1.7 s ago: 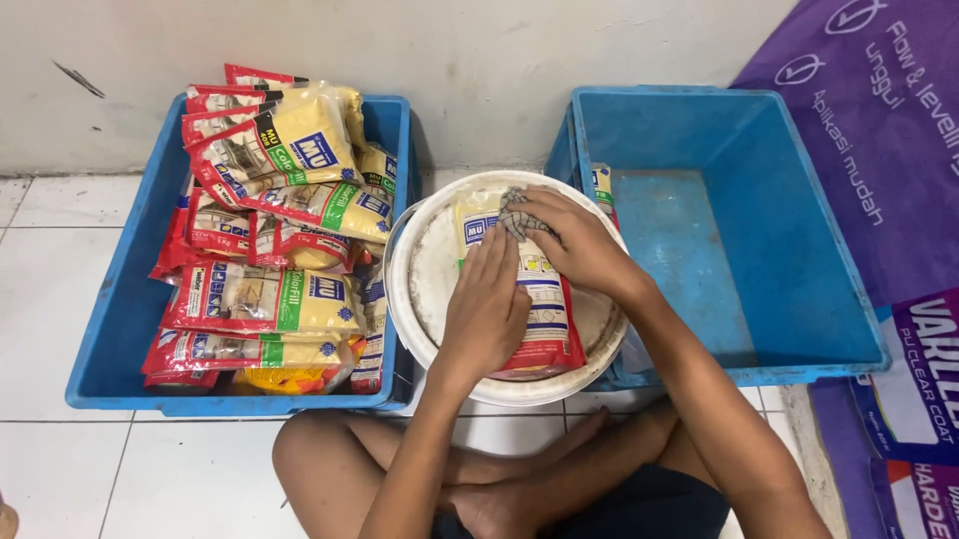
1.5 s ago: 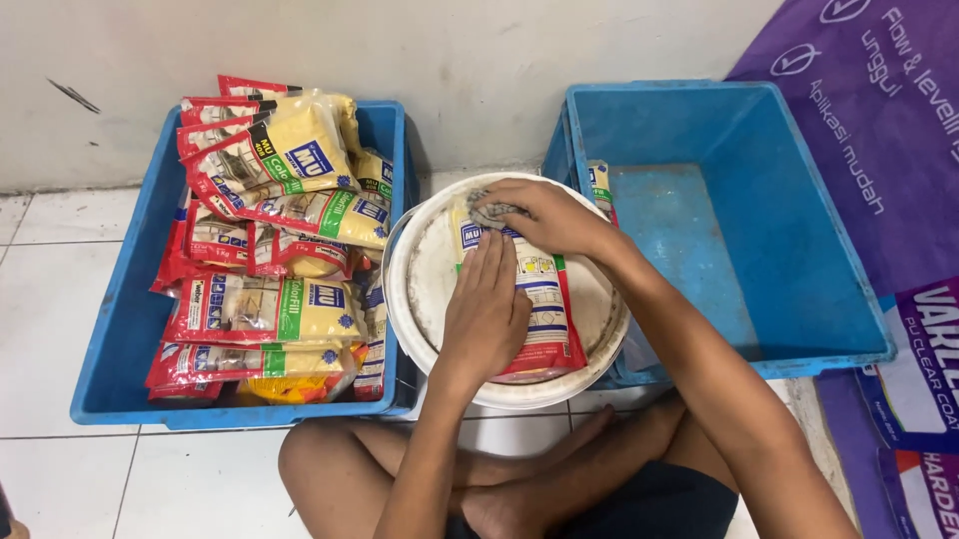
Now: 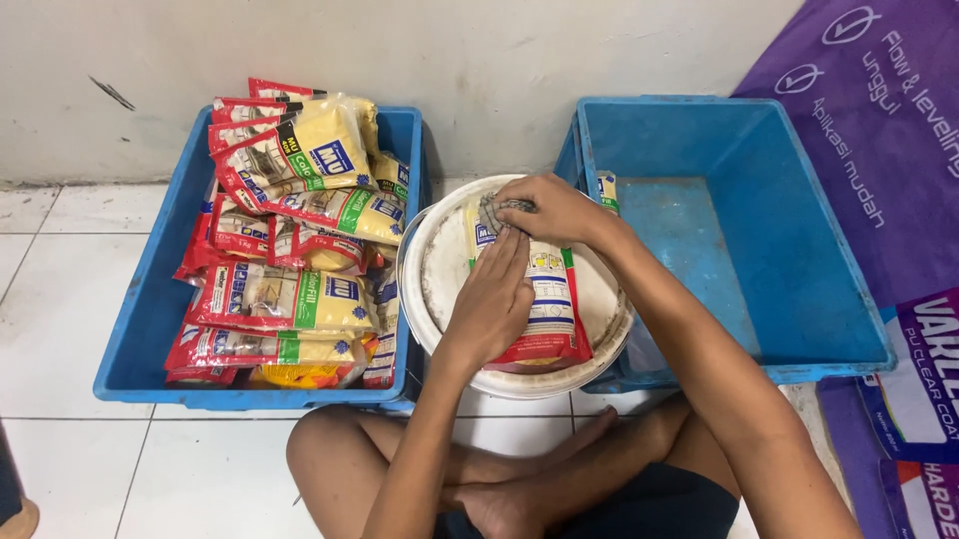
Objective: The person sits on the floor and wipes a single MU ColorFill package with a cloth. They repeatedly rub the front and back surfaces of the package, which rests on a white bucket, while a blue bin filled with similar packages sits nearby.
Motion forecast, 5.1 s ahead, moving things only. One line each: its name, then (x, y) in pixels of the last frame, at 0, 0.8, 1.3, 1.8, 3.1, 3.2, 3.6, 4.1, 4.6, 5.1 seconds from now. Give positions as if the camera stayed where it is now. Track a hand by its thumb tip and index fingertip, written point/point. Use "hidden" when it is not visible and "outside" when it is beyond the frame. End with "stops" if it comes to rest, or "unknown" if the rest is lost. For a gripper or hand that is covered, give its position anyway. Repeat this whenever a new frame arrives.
grey checked cloth: (503, 213) (474, 223) (488, 214) (532, 208) (548, 220) (540, 235) (532, 214) (516, 217) (504, 221) (487, 228)
left hand: (529, 279)/(527, 238) (529, 280)/(536, 242) (524, 280)/(532, 244) (527, 276)/(531, 236) (517, 259)/(521, 222) (518, 257)/(519, 219) (515, 256)/(527, 222) (520, 277)/(567, 267) (513, 271)/(557, 261) (511, 268)/(557, 263)
right hand: (500, 216)/(485, 214) (473, 222)/(465, 215) (482, 217)/(476, 211) (535, 211)/(530, 204) (548, 233)/(540, 206) (540, 249)/(525, 227) (528, 227)/(515, 207) (517, 227)/(498, 214) (505, 233)/(486, 225) (491, 243)/(473, 230)

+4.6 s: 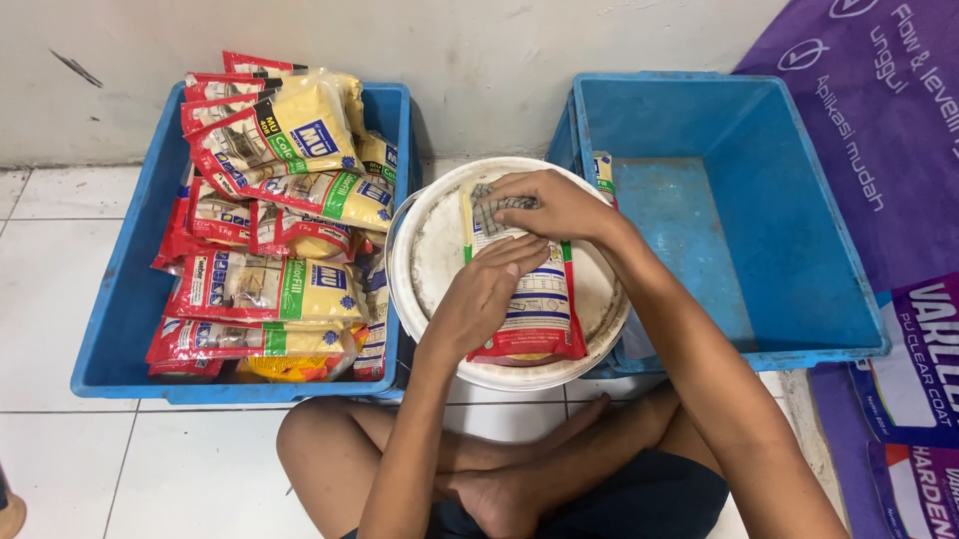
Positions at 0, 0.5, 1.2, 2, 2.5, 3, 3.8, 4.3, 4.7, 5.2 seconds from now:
grey checked cloth: (496, 207) (478, 214) (467, 214) (511, 225) (520, 216) (527, 211) (537, 238) (541, 203) (532, 272) (541, 244)
left hand: (505, 262)/(551, 250) (503, 259)/(551, 252) (505, 261)/(554, 258) (485, 246)/(504, 214) (490, 228)/(482, 196) (492, 229)/(486, 198) (497, 233)/(506, 212) stops
right hand: (496, 220)/(476, 212) (482, 230)/(463, 217) (472, 225)/(454, 214) (504, 237)/(481, 218) (521, 230)/(506, 205) (528, 226)/(516, 202) (537, 254)/(525, 225) (542, 217)/(534, 189) (538, 296)/(520, 260) (546, 268)/(531, 229)

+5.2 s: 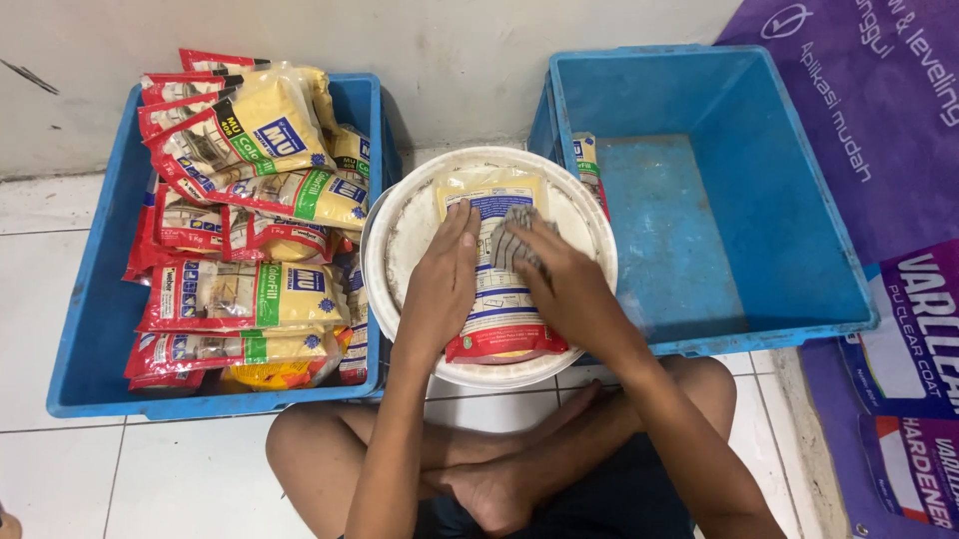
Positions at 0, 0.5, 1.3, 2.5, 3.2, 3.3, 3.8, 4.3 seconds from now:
grey checked cloth: (515, 240) (517, 198) (515, 237) (507, 247) (498, 261) (493, 291) (496, 275) (466, 303)
left hand: (467, 235)/(481, 210) (468, 236)/(480, 210) (469, 236)/(480, 210) (465, 234)/(481, 208) (456, 238)/(477, 208) (457, 238)/(478, 209) (460, 238)/(477, 209) (445, 207)/(478, 215)
right hand: (522, 265)/(504, 224) (518, 210)/(514, 179) (517, 260)/(507, 220) (516, 276)/(494, 246) (502, 281)/(481, 259) (503, 312)/(477, 295) (497, 302)/(475, 283) (474, 316)/(446, 304)

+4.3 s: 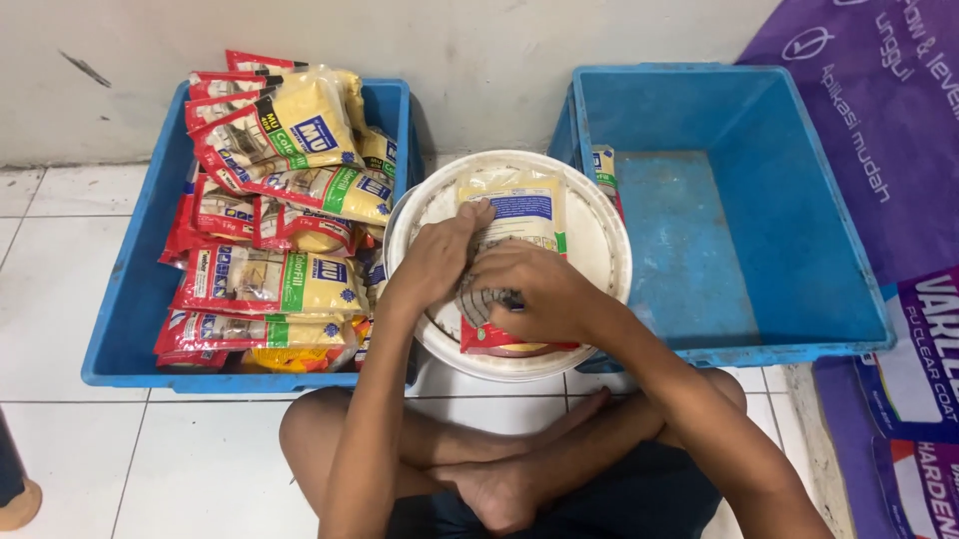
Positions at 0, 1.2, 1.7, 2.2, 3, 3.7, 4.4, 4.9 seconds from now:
grey checked cloth: (482, 295) (482, 206) (477, 209) (471, 207) (475, 286) (473, 271) (470, 236) (475, 213)
left hand: (467, 202)/(498, 213) (526, 282)/(510, 244) (573, 273)/(552, 245) (575, 274)/(553, 248) (571, 279)/(554, 288) (564, 271)/(551, 275) (567, 268)/(558, 247) (566, 272)/(567, 253)
right hand: (490, 307)/(463, 294) (487, 213)/(469, 189) (481, 216)/(460, 205) (474, 220)/(457, 205) (479, 294)/(461, 293) (480, 283)/(457, 284) (476, 252)/(457, 242) (475, 226)/(453, 218)

